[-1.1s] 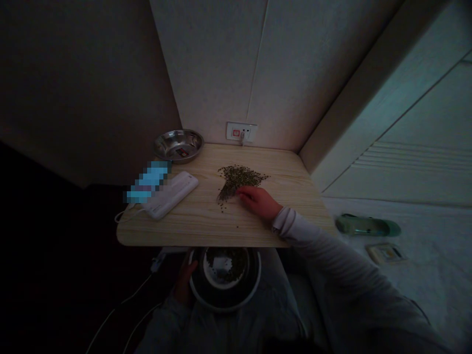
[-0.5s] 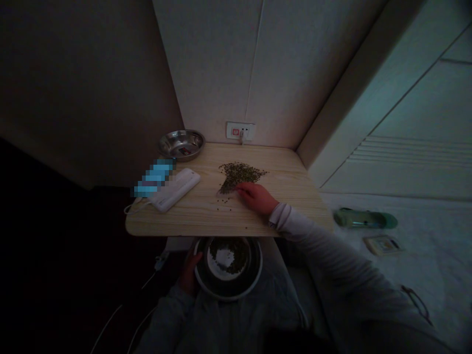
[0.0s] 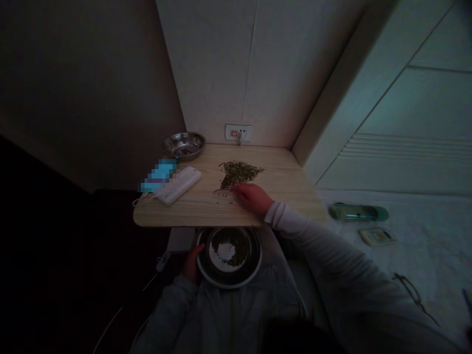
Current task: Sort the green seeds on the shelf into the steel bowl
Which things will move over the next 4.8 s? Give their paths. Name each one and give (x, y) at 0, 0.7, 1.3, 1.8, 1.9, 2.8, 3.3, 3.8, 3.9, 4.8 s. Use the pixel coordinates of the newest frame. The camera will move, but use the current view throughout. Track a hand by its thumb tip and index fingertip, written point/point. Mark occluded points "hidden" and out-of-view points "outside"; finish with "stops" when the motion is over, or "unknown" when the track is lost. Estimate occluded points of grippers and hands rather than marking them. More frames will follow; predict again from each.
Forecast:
large steel bowl: (229, 255) (249, 250) (229, 252) (231, 251) (231, 251) (228, 249) (226, 248) (220, 248) (217, 248) (231, 250)
clear plastic scraper: (224, 196) (269, 189) (230, 192) (224, 199) (223, 200) (223, 211) (224, 216) (210, 205) (204, 204) (239, 175)
left hand: (206, 243)/(209, 243) (229, 238)/(233, 238) (208, 244)/(207, 248) (210, 241)/(210, 242) (210, 241)/(210, 243) (207, 242)/(209, 243) (204, 242)/(205, 243) (198, 243)/(199, 245) (195, 243)/(196, 245) (210, 242)/(211, 241)
right hand: (236, 194)/(230, 191) (282, 197)/(276, 194) (243, 192)/(240, 192) (237, 196)/(236, 196) (236, 197)/(235, 197) (234, 206)/(233, 207) (233, 213)/(233, 213) (222, 202)/(220, 202) (216, 202)/(214, 202) (249, 176)/(247, 180)

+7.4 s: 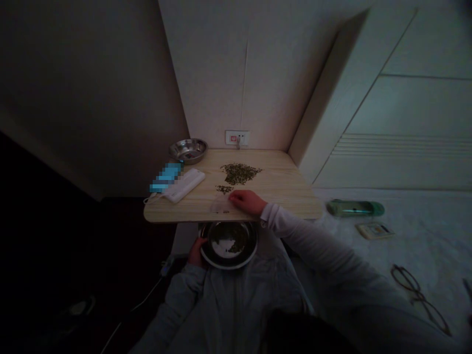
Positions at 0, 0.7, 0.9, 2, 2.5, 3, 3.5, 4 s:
large steel bowl: (228, 243) (223, 244) (222, 243) (222, 243) (221, 239) (219, 236) (217, 237) (211, 239)
clear plastic scraper: (221, 205) (231, 190) (235, 184) (227, 192) (225, 196) (221, 204) (215, 212) (202, 204)
right hand: (231, 200)/(229, 201) (241, 191)/(239, 194) (246, 184)/(244, 186) (238, 190)/(237, 192) (236, 194)/(235, 196) (231, 201)/(228, 203) (226, 208)/(224, 209) (214, 201)/(210, 202)

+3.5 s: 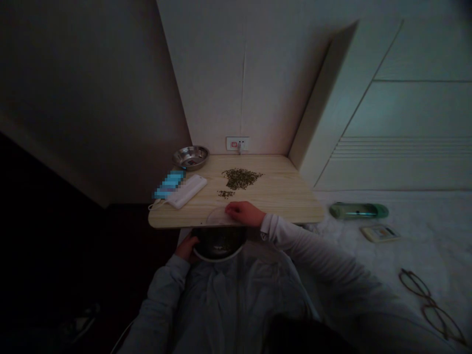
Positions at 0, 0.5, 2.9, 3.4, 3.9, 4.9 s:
large steel bowl: (219, 242) (213, 244) (228, 248) (235, 248) (231, 246) (231, 246)
clear plastic scraper: (218, 216) (204, 209) (228, 181) (236, 184) (229, 184) (227, 191)
left hand: (200, 241)/(202, 229) (195, 244)/(197, 230) (211, 246)/(211, 234) stops
right hand: (228, 213)/(226, 214) (216, 206)/(212, 207) (237, 182)/(233, 180) (243, 183)/(238, 181) (240, 188)/(235, 185) (238, 193)/(233, 190)

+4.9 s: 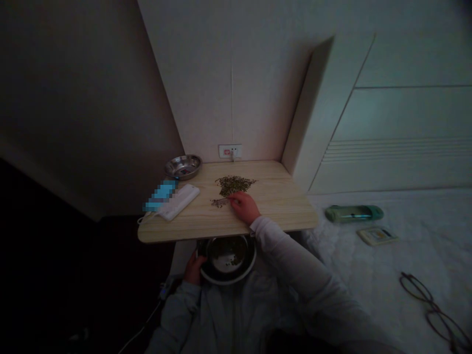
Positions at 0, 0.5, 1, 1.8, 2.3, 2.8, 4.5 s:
clear plastic scraper: (221, 201) (222, 201) (223, 198) (228, 194) (228, 192) (228, 195) (228, 197)
right hand: (232, 202)/(227, 199) (232, 201)/(227, 198) (235, 198)/(230, 196) (239, 196)/(235, 194) (239, 197)/(234, 196) stops

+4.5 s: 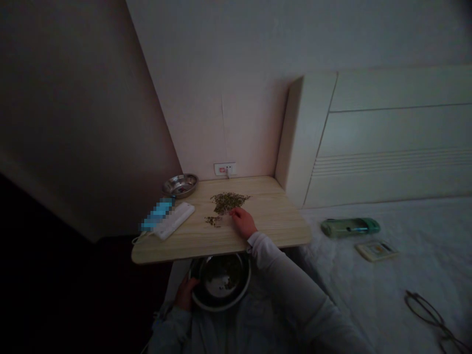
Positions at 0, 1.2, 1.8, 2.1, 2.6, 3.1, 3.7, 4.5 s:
clear plastic scraper: (222, 213) (220, 233) (219, 243) (220, 242) (222, 240) (218, 216) (210, 222) (218, 213)
right hand: (234, 215)/(230, 215) (231, 229)/(227, 229) (230, 238)/(227, 238) (231, 237)/(227, 238) (231, 234)/(229, 237) (227, 217)/(225, 216) (219, 221)/(218, 220) (227, 214)/(227, 215)

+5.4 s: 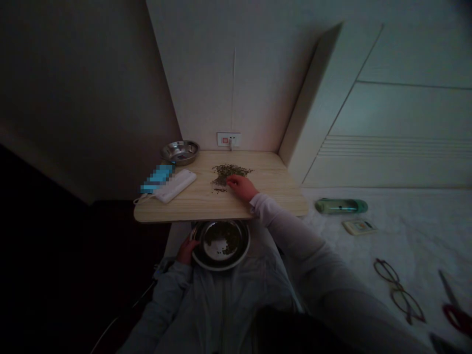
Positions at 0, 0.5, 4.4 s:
clear plastic scraper: (220, 183) (219, 185) (210, 190)

